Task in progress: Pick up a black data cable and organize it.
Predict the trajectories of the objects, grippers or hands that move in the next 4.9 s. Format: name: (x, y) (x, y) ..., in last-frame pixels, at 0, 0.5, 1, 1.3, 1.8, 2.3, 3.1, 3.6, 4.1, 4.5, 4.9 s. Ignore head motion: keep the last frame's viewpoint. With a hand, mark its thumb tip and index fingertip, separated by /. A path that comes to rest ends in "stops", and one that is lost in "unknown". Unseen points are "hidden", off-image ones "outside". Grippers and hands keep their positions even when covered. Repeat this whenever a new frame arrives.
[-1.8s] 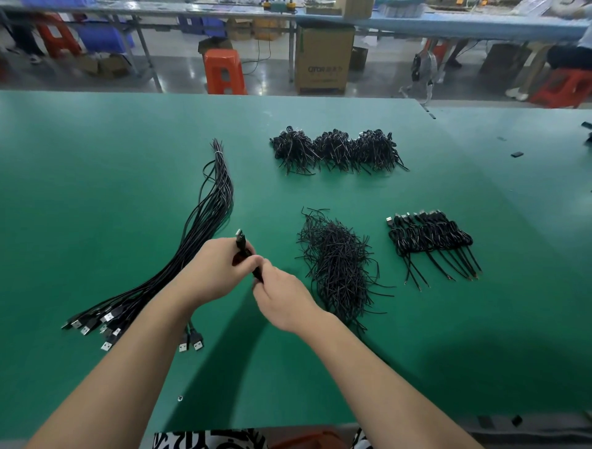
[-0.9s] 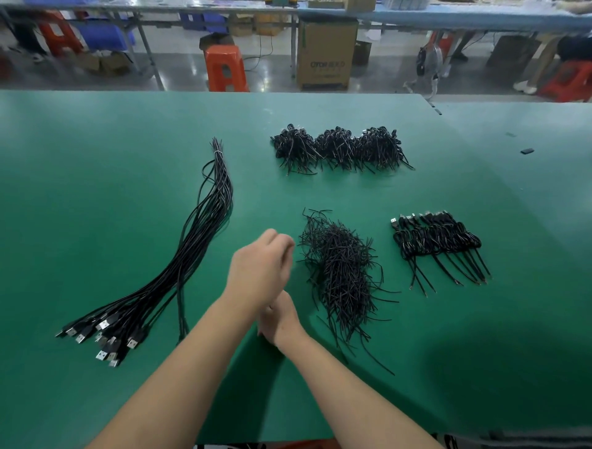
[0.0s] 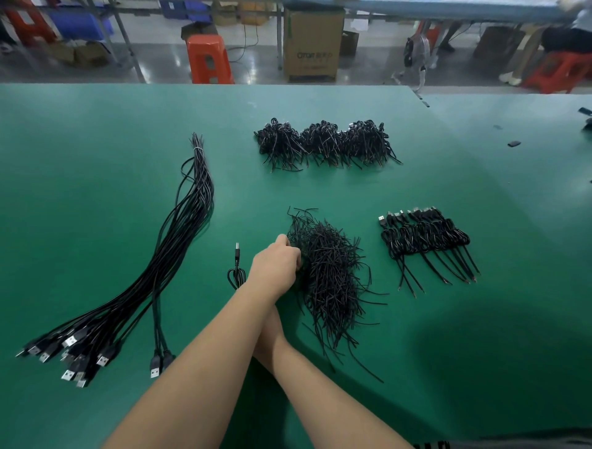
black USB data cable: (238, 280) (229, 282) (231, 283) (231, 284) (230, 282) (233, 282) (224, 300) (225, 298) (227, 296) (228, 292) (236, 306)
black twist tie: hidden hidden (261, 244) (222, 273) (242, 284) (234, 289) (230, 296) stops
left hand: (288, 261)/(296, 263) (286, 255)/(287, 257) (258, 238)/(259, 240) (219, 270)/(221, 273) (230, 287)/(236, 283) (222, 291)/(220, 294) (221, 289)/(228, 294) (226, 267)/(210, 288) (216, 290)/(223, 294) (219, 289)/(218, 295) (225, 293)/(221, 293)
right hand: (256, 304)/(277, 283) (238, 317)/(237, 316) (230, 300)/(229, 310) (233, 292)/(236, 312) (234, 289)/(229, 286) (240, 288)/(239, 307) (223, 303)/(227, 314) (222, 301)/(232, 317) (228, 302)/(232, 310) (236, 306)/(233, 312) (235, 291)/(228, 304)

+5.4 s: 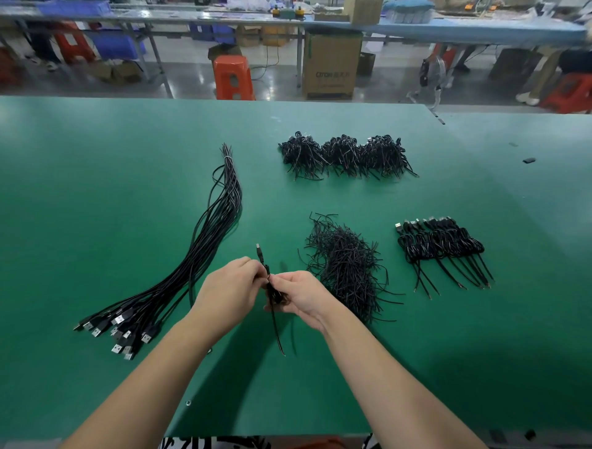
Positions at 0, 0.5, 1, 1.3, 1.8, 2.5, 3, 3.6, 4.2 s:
black USB data cable: (273, 291) (272, 289) (269, 272) (281, 286) (273, 268) (274, 266) (278, 283) (276, 276) (275, 274)
black twist tie: (268, 280) (266, 277) (263, 270) (265, 268) (269, 264) (265, 260) hidden hidden hidden
right hand: (266, 277)/(258, 287) (269, 274)/(261, 279) (268, 272)/(266, 272) (272, 267)/(275, 261) (273, 266)/(269, 267) (272, 274)/(268, 261) (277, 264)/(271, 265) (275, 261)/(265, 274) (277, 266)/(263, 269)

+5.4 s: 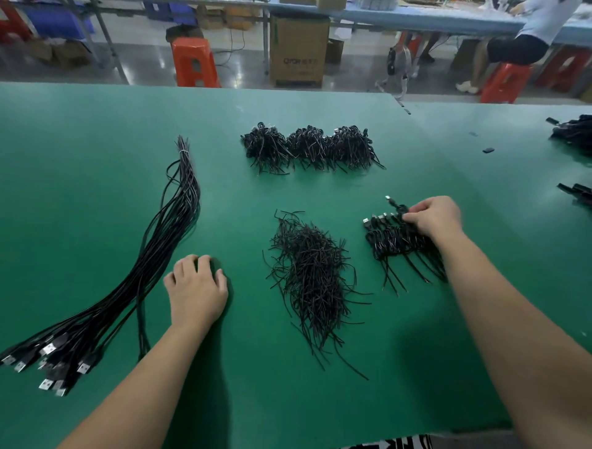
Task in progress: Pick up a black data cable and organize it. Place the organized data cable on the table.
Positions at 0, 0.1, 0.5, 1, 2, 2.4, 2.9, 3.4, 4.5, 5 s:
black USB data cable: (405, 214) (419, 215) (429, 237) (439, 240) stops
black USB data cable: hidden hidden hidden hidden (138, 316) (189, 282) (185, 268) (187, 268) (248, 286) (239, 361)
left hand: (217, 276)/(207, 267) (216, 277)/(206, 267) (217, 277)/(206, 266) (217, 274)/(208, 265) (127, 292)/(129, 286) (190, 271)/(192, 276) (186, 288)/(171, 261) (174, 278)/(160, 256) (250, 284)/(244, 297) (239, 316)/(232, 330)
right hand: (402, 217)/(407, 213) (416, 217)/(423, 216) (422, 231)/(434, 233) (313, 213)/(311, 212) (243, 287)/(240, 281) (202, 319)/(223, 272) (214, 296)/(216, 293) (219, 294)/(217, 304) (324, 147)/(303, 141) (289, 204)/(271, 208)

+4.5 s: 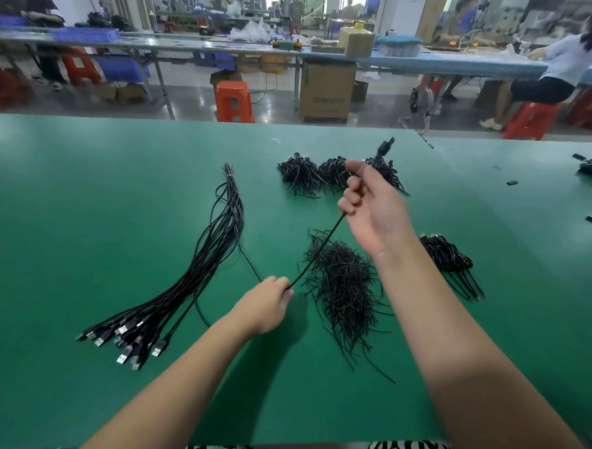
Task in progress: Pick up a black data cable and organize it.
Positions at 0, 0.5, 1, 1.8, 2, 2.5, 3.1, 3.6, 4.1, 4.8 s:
black USB data cable: (292, 284) (283, 348) (281, 360) (296, 323) (295, 314) (301, 308) (274, 272) (282, 279) (271, 278) (274, 266)
left hand: (291, 286)/(285, 298) (281, 313)/(274, 325) (284, 238)/(302, 239) (279, 240)/(282, 277) (283, 268)/(282, 295) (284, 264)/(301, 282) (259, 212)/(282, 226) (275, 271)/(269, 295) (261, 221)/(283, 234) (269, 243)/(283, 252)
right hand: (362, 171)/(346, 166) (329, 217)/(314, 220) (279, 252)/(267, 263) (298, 248)/(303, 267) (288, 249)/(291, 268) (286, 248)/(290, 271) (279, 267)/(281, 286) (284, 267)/(285, 284) (279, 276)/(281, 293) (279, 266)/(278, 284)

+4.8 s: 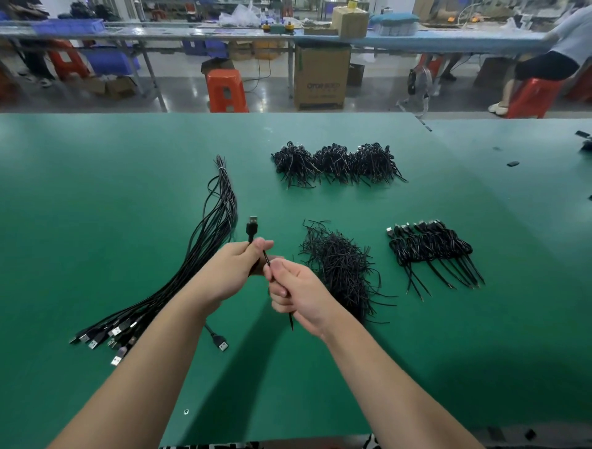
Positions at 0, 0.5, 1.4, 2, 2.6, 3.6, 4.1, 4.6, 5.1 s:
black USB data cable: (265, 261) (265, 269) (260, 278) (272, 268) (262, 280) (290, 277) stops
left hand: (259, 238)/(274, 246) (261, 229)/(277, 239) (275, 253)/(288, 274) (266, 250)/(257, 260) (270, 272)/(261, 280) (285, 272)/(296, 264) (270, 281)/(276, 272) (286, 278)/(293, 258) (263, 281)/(264, 277)
right hand: (270, 261)/(269, 279) (268, 282)/(260, 290) (250, 294)/(255, 274) (267, 278)/(274, 273) (258, 286)/(258, 280) (291, 286)/(289, 300) stops

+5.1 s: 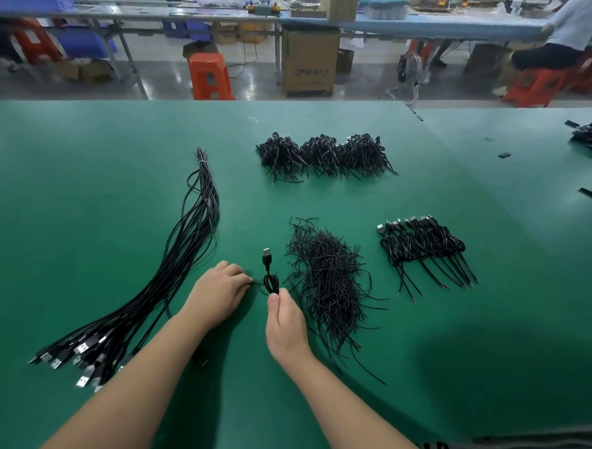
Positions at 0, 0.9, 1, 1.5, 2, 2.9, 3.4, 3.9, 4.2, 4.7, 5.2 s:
black USB data cable: (272, 285) (262, 289) (262, 290) (263, 288) (264, 292) (251, 307) (247, 312) (253, 309) stops
black twist tie: (257, 283) (249, 277) (259, 281) (268, 290) (268, 285) (256, 299) (250, 304) (255, 301) hidden hidden hidden
left hand: (246, 286)/(248, 282) (238, 278)/(234, 283) (247, 278)/(245, 285) (257, 295)/(260, 299) (247, 303)/(260, 303) (252, 300)/(255, 301) (250, 281)/(248, 307) (247, 301)/(251, 304) (240, 300)/(250, 295) (240, 304)/(248, 303) (238, 301)/(240, 303)
right hand: (273, 294)/(275, 312) (266, 297)/(269, 315) (265, 298)/(268, 315) (266, 296)/(264, 309) (263, 295)/(253, 303) (256, 307)/(258, 318) (253, 312)/(258, 323) (252, 316)/(259, 323) (261, 317)/(260, 322) (253, 314)/(256, 317) (242, 308)/(242, 320)

